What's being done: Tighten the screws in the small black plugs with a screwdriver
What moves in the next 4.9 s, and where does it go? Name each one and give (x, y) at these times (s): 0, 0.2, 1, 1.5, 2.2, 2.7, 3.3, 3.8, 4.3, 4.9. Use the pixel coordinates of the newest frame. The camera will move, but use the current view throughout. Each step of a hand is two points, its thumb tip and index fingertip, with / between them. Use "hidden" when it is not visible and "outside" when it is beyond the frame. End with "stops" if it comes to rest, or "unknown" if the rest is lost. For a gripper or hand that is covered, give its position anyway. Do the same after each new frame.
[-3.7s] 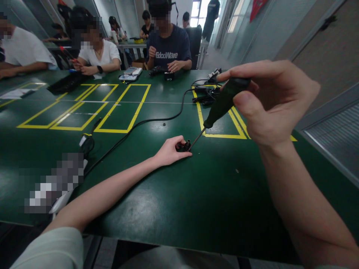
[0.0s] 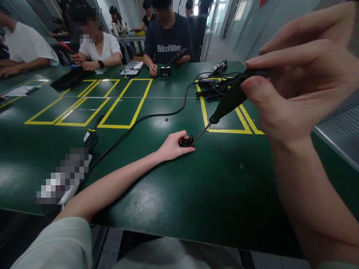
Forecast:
dark green screwdriver: (225, 105) (221, 100) (222, 102) (225, 104) (224, 105) (239, 100) (243, 103) (229, 103) (222, 104) (218, 105)
left hand: (196, 151)/(186, 144) (196, 151)/(186, 144) (196, 151)/(186, 144) (196, 151)/(186, 145) (196, 151)/(186, 144) (195, 149)/(186, 144) (192, 154)/(196, 140) (196, 155)/(182, 145) stops
right hand: (242, 84)/(248, 57) (247, 80)/(251, 56) (249, 83)/(244, 57) (246, 84)/(246, 61) (242, 90)/(240, 58) (259, 80)/(276, 32) (260, 77)/(277, 30) (243, 87)/(257, 42) (227, 92)/(230, 59) (217, 97)/(229, 57)

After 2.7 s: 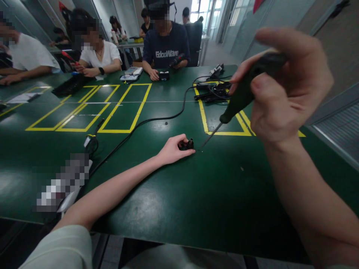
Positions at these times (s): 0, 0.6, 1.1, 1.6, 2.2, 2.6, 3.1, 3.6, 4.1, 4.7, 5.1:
dark green screwdriver: (236, 105) (240, 107) (226, 108) (220, 108) (216, 109) (218, 108) (217, 108) (214, 108) (218, 109) (219, 109) (215, 105)
left hand: (196, 152)/(186, 147) (192, 157)/(197, 143) (196, 158)/(182, 148) stops
right hand: (254, 86)/(267, 42) (256, 83)/(268, 40) (240, 92)/(250, 52) (224, 97)/(226, 67) (215, 102)/(225, 64) (227, 103)/(228, 69) (228, 101)/(228, 67) (221, 102)/(225, 63) (222, 109)/(231, 65) (216, 107)/(239, 64) (226, 99)/(231, 62)

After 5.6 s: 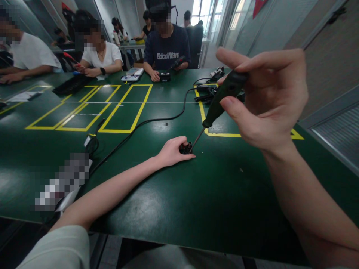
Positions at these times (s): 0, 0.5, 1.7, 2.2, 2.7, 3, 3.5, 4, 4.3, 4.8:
dark green screwdriver: (217, 108) (219, 110) (215, 108) (212, 108) (216, 110) (216, 111) (220, 111) (217, 111) (215, 115) (210, 107)
right hand: (217, 105)/(238, 71) (221, 104)/(243, 76) (221, 104)/(236, 62) (219, 104)/(236, 69) (225, 99)/(239, 69) (224, 108)/(241, 74) (216, 112)/(242, 79) (220, 109)/(234, 75) (219, 111)/(227, 78) (211, 111)/(222, 65)

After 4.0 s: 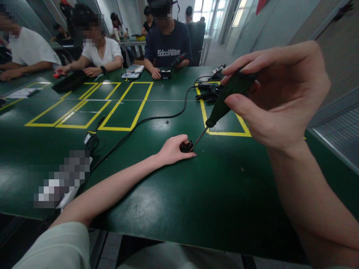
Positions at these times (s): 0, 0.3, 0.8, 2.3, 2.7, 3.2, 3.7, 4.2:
dark green screwdriver: (221, 107) (218, 112) (214, 103) (200, 144) stops
black plug cover: (185, 147) (186, 147) (185, 148) (182, 147) (186, 144) (187, 143) (178, 139) (175, 143)
left hand: (196, 156)/(184, 149) (197, 156)/(184, 149) (196, 156)/(184, 148) (191, 157)/(190, 141) (188, 151)/(191, 145) (190, 147)/(192, 142) (177, 144)/(181, 138) (175, 149)/(178, 142)
right hand: (223, 105)/(239, 70) (222, 108)/(232, 72) (213, 108)/(227, 60) (186, 124)/(188, 123) (187, 120)/(188, 120) unknown

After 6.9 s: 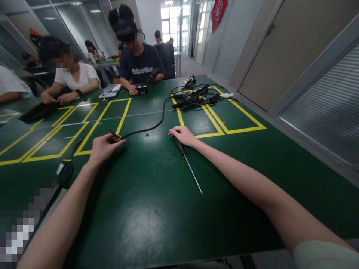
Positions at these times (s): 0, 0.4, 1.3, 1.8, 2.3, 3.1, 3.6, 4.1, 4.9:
small black plug with metal disc: (116, 137) (105, 139) stops
black plug cover: (112, 140) (101, 141) (84, 138) (90, 130) hidden hidden hidden hidden (99, 140)
left hand: (126, 141)/(120, 141) (114, 141)/(108, 144) (99, 141)/(93, 142) (98, 133)/(94, 130) unknown

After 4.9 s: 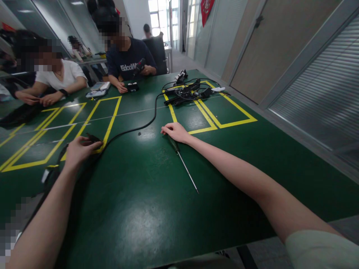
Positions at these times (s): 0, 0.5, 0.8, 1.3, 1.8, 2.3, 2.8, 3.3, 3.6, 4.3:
dark green screwdriver: (175, 147) (175, 147) (175, 147) (176, 145) (184, 102) (175, 109) (170, 113) (163, 115) stops
small black plug with metal disc: (96, 140) (113, 133) (160, 146) (170, 154) stops
black plug cover: (89, 142) (107, 134) (155, 147) (165, 157) stops
left hand: (101, 141)/(91, 142) (120, 137)/(111, 137) (164, 153)/(157, 148) (175, 162)/(167, 157) stops
right hand: (158, 130)/(161, 131) (158, 132)/(162, 131) (159, 134)/(161, 132) (164, 137)/(167, 133) (180, 80)/(173, 77) (177, 81)/(165, 71) (168, 88)/(159, 75) (161, 98)/(151, 78) (165, 95)/(154, 66) (164, 98)/(154, 79)

